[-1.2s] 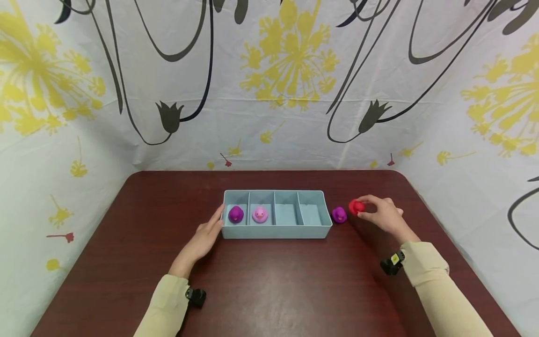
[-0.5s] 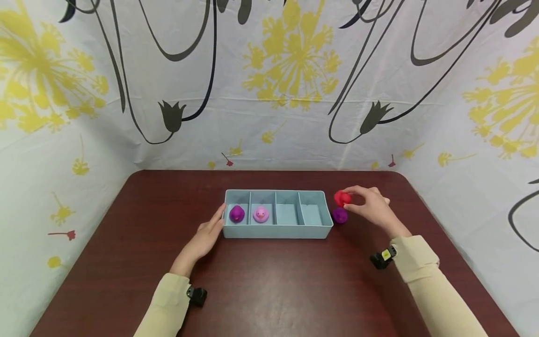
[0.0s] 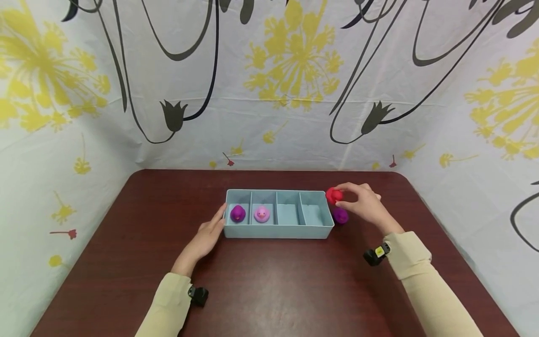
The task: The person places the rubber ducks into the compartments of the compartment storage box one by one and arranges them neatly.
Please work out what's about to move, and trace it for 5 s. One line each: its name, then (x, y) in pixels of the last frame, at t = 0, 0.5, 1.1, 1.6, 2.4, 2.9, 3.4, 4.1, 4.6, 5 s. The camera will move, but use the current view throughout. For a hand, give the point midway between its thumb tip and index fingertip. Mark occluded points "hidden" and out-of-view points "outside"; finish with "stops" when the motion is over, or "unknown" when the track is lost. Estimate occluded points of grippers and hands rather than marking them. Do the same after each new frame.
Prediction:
red rubber duck: (334, 196) (324, 196) (305, 198) (294, 205) (286, 213) stops
right hand: (340, 197) (330, 197) (311, 200) (298, 207) (291, 214) (291, 216) (291, 212) (299, 208) (310, 204) (326, 201)

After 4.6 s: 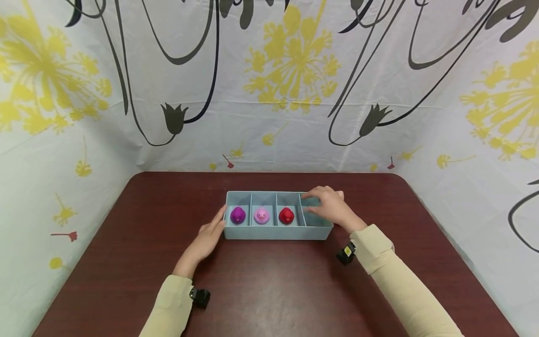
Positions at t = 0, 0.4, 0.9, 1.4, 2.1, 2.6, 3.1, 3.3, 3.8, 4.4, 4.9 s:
purple rubber duck: (339, 216) (339, 216) (339, 216) (340, 215) (341, 216) (341, 215) (342, 210) (342, 206) (337, 201) (326, 202) (316, 209)
right hand: (309, 205) (325, 202) (337, 206) (345, 212) (346, 217) (347, 216) (348, 211) (348, 208) (342, 203) (331, 205) (320, 212)

